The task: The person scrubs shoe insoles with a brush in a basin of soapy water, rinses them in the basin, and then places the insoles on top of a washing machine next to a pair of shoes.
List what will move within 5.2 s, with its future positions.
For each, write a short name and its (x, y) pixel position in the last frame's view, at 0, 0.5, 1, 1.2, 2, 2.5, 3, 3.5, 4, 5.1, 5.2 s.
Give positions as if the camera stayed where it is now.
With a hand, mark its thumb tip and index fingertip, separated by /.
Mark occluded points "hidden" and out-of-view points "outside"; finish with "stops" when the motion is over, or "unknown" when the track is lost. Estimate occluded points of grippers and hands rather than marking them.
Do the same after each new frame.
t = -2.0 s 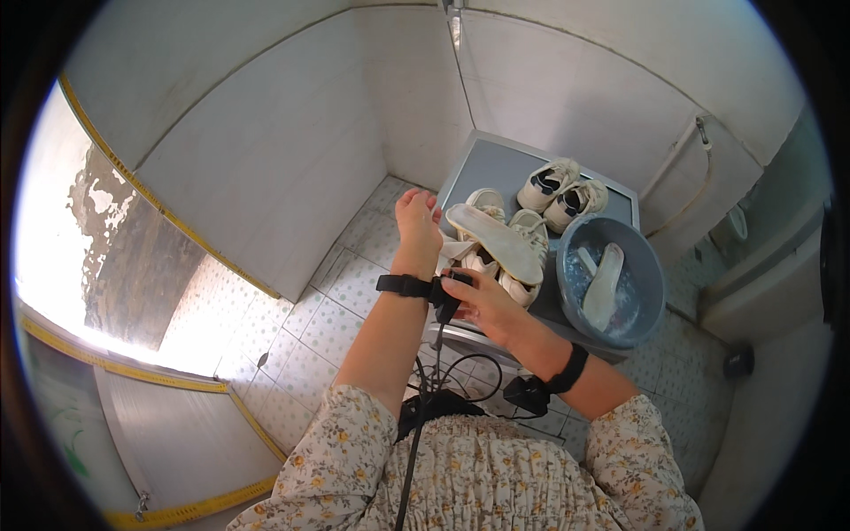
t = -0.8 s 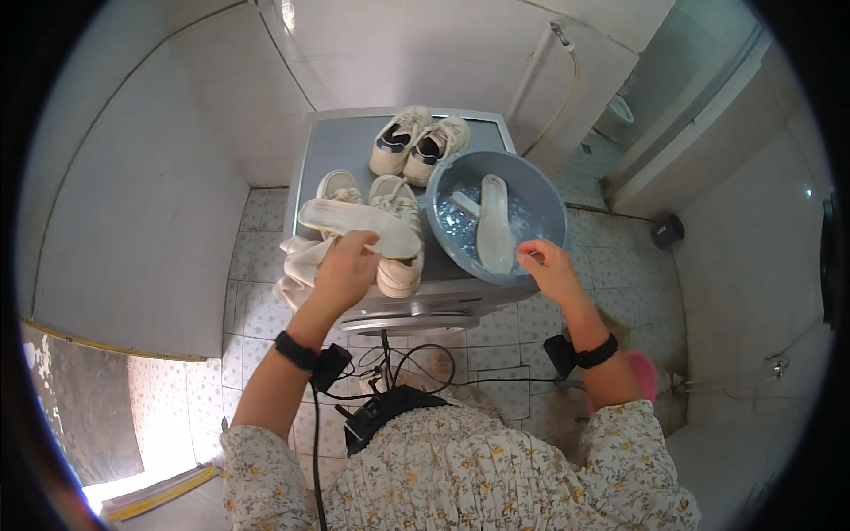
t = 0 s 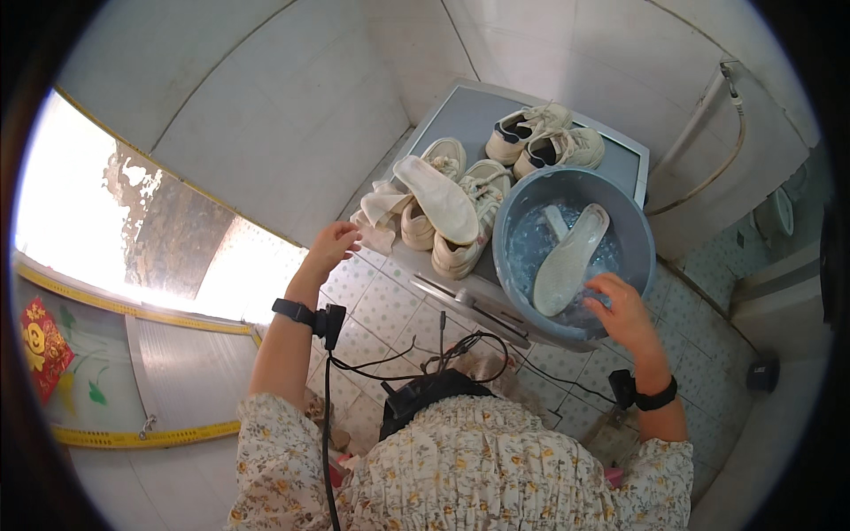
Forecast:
white shoe insole: (571, 260) (571, 260) (571, 260) (571, 260) (552, 235) (544, 233) (557, 238) (571, 233) (569, 237) (556, 254) (557, 253)
red scrub brush: (556, 224) (556, 224) (556, 224) (556, 224) (569, 282) (583, 259) (605, 255) (585, 269) (588, 261) (576, 249) (582, 245)
left hand: (355, 230)/(357, 225) (377, 175)/(384, 175) (548, 236)/(542, 229) (555, 235)/(544, 235) (532, 225)/(534, 219) (529, 240)/(539, 223) (538, 238)/(547, 219) (539, 229)/(560, 232) (536, 237)/(559, 233) (557, 257)/(561, 250) (554, 256)/(557, 248)
right hand: (593, 300)/(594, 285) (588, 310)/(589, 293) (582, 265)/(584, 265) (589, 266)/(590, 266) (580, 306)/(573, 285) (588, 292)/(591, 286) (628, 290)/(622, 268) (600, 310)/(599, 284) (602, 305)/(600, 278) (589, 283)/(590, 256) (592, 281)/(594, 253)

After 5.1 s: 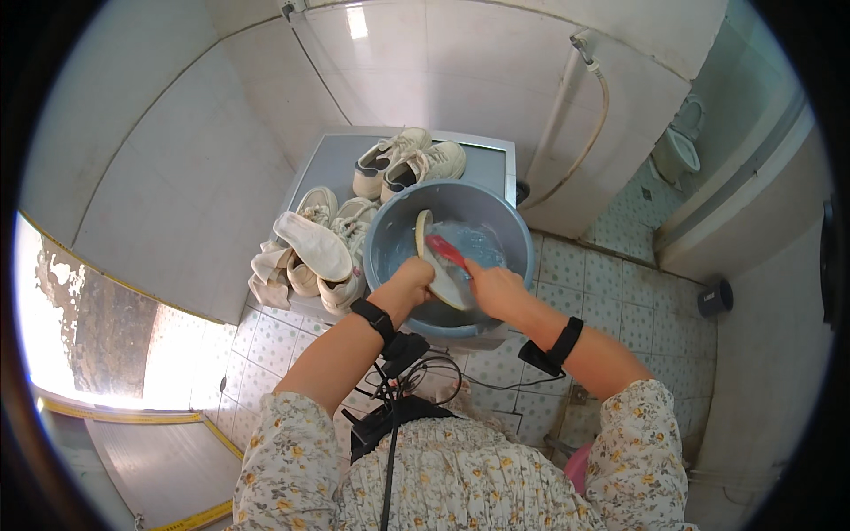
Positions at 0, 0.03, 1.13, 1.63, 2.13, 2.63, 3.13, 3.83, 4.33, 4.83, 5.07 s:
white shoe insole: (438, 267) (439, 266) (428, 259) (426, 250) (433, 271) (395, 251) (392, 253) (387, 246) (396, 230) (392, 236) (388, 240)
red scrub brush: (453, 256) (458, 251) (481, 250) (478, 255) (489, 249) (456, 245) (459, 258) (459, 258) (459, 258) (465, 250) (467, 240)
left hand: (440, 269)/(444, 262) (437, 269)/(440, 261) (422, 261)/(427, 253) (405, 224)/(405, 220) (403, 265)/(401, 253) (369, 261)/(373, 242) (369, 259)/(368, 243) (370, 250)/(374, 238) (385, 229)/(395, 220) (385, 237)/(401, 225) (383, 245)/(400, 229)
right hand: (475, 283)/(471, 258) (478, 280)/(474, 255) (495, 277)/(492, 245) (506, 298)/(503, 263) (511, 281)/(506, 261) (490, 290)/(469, 269) (520, 299)/(503, 274) (457, 349)/(455, 316) (391, 294)/(406, 302) (495, 304)/(487, 299) (483, 295)/(476, 289)

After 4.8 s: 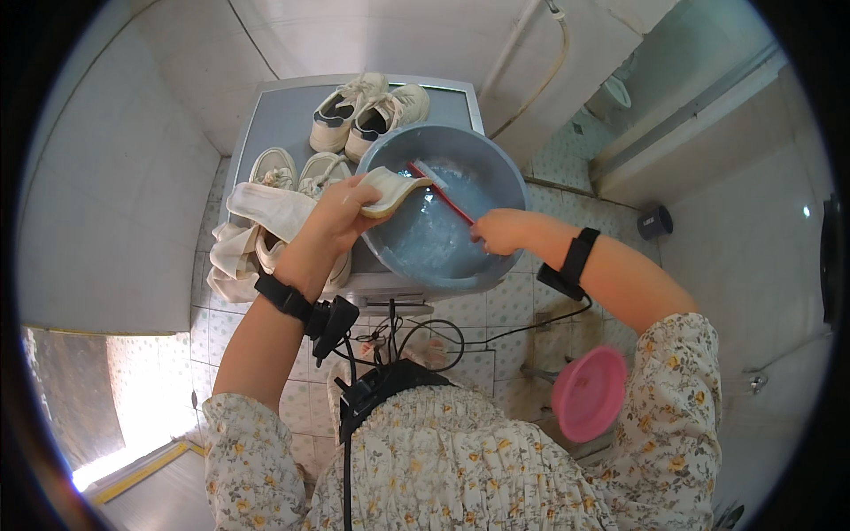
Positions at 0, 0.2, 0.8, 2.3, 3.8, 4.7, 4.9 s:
white shoe insole: (390, 190) (386, 195) (391, 195) (391, 188) (458, 183) (447, 198) (433, 213)
red scrub brush: (445, 196) (440, 186) (440, 186) (440, 186) (491, 173) (466, 186) (462, 196)
left hand: (381, 192)/(390, 177) (378, 202)/(388, 182) (381, 203)/(388, 180) (372, 204)/(374, 185) (463, 190)/(460, 170) (450, 214)/(449, 183) (433, 221)/(439, 200)
right hand: (490, 248)/(477, 244) (472, 240)/(460, 235) (445, 241)/(445, 240) (512, 232)/(484, 224) (521, 215)/(508, 177) (502, 222)/(493, 197) (502, 226)/(492, 204)

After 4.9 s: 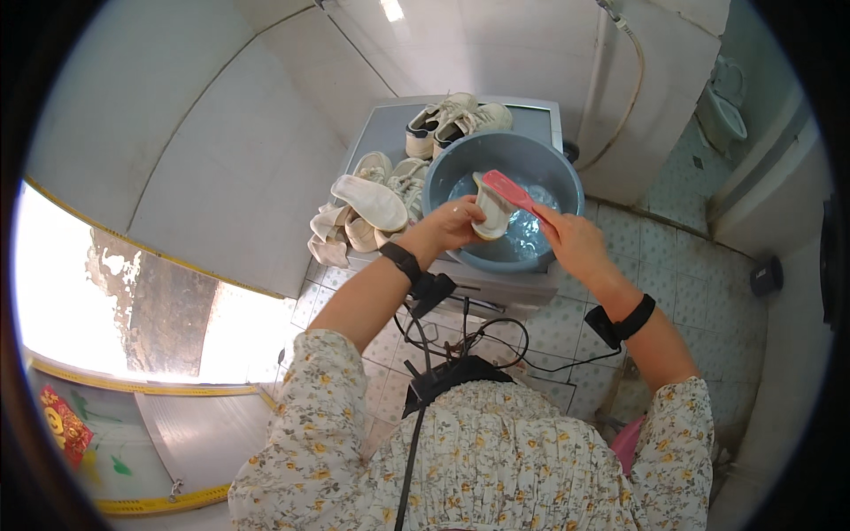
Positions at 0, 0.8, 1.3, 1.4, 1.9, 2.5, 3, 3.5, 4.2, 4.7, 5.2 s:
white shoe insole: (490, 211) (511, 187) (512, 203) (509, 206) (513, 193) (514, 190) (515, 192) (515, 190) (507, 195) stops
red scrub brush: (518, 198) (539, 183) (529, 199) (526, 199) (542, 220) (546, 227) (550, 224) (548, 229) (532, 200) (534, 222) (537, 231)
left hand: (487, 217)/(500, 201) (516, 199)/(514, 179) (511, 201)/(526, 196) (507, 200)/(525, 196) (515, 199)/(530, 194) (516, 201)/(529, 195) (520, 201)/(531, 198) (514, 201)/(530, 198) (503, 199)/(524, 195) (497, 197)/(514, 193) (498, 201)/(516, 197)
right hand: (547, 227)/(539, 205) (560, 220)/(551, 196) (558, 239)/(546, 215) (556, 236)/(544, 210) (567, 258)/(554, 229) (573, 266)/(560, 238) (575, 261)/(566, 237) (574, 267)/(563, 240) (560, 250)/(551, 219) (553, 259)/(547, 232) (561, 274)/(554, 245)

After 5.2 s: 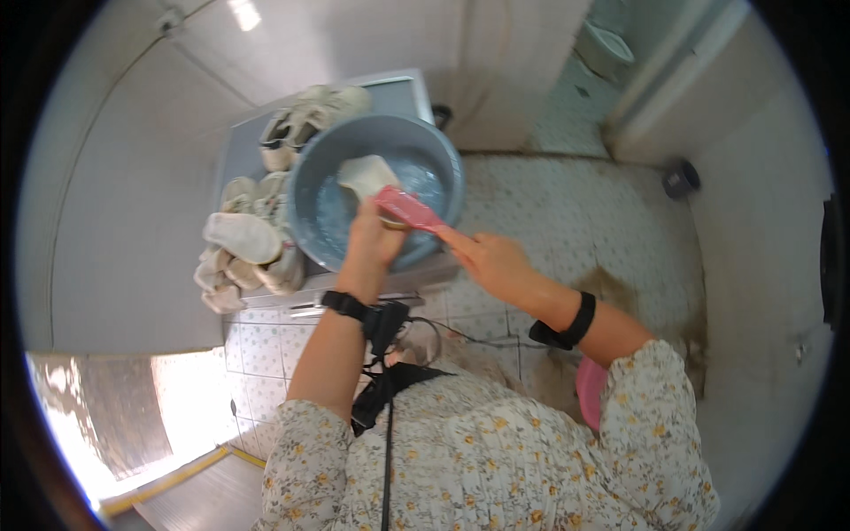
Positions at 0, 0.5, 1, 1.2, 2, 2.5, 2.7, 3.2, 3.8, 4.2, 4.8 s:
white shoe insole: (371, 185) (377, 186) (368, 182) (370, 180) (362, 196) (356, 200) (351, 195) (373, 140) (357, 165) (346, 162) (378, 201)
red scrub brush: (417, 216) (406, 185) (412, 206) (414, 201) (411, 168) (401, 200) (392, 177) (429, 149) (382, 198) (377, 199) (403, 197)
left hand: (369, 195)/(387, 184) (376, 192)/(390, 179) (374, 192)/(392, 183) (377, 191)/(393, 182) (351, 198)/(363, 189) (345, 206)/(348, 191) (351, 205)/(347, 187) (381, 199)/(368, 165) (369, 195)/(370, 175) (353, 192)/(354, 176) (386, 241)/(386, 230)
right hand: (457, 253)/(440, 225) (446, 226)/(429, 197) (450, 242)/(431, 215) (451, 241)/(435, 212) (446, 192)/(426, 173) (434, 215)/(399, 195) (426, 188)/(403, 173) (460, 177)/(451, 155) (429, 226)/(406, 197) (429, 223)/(403, 195) (434, 204)/(419, 197)

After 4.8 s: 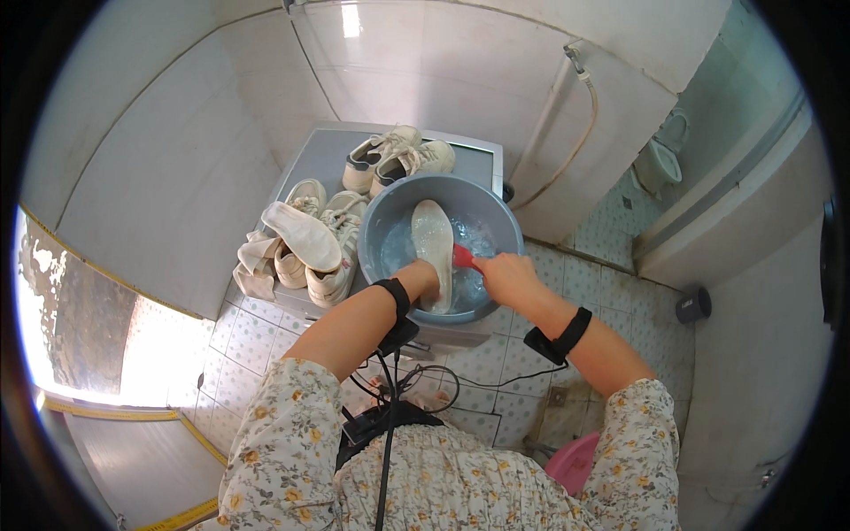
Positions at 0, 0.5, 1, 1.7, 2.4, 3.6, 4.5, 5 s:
white shoe insole: (434, 252) (445, 239) (453, 234) (478, 219) (469, 239) (450, 250) (426, 235) (429, 233)
red scrub brush: (466, 259) (455, 288) (455, 288) (455, 288) (455, 288) (455, 288) (486, 259) (497, 249)
left hand: (429, 291)/(431, 281) (425, 259)/(434, 245) (433, 243)/(439, 228) (458, 215)/(462, 223) (457, 222)/(468, 227) (408, 268)/(411, 262) (420, 258)/(433, 237) (430, 253)/(431, 233)
right hand: (490, 275)/(479, 264) (462, 269)/(466, 248) (449, 237)/(454, 223) (468, 208)/(474, 217) (464, 220)/(464, 228) (461, 301)/(458, 284) (512, 271)/(508, 259) (520, 270)/(516, 256)

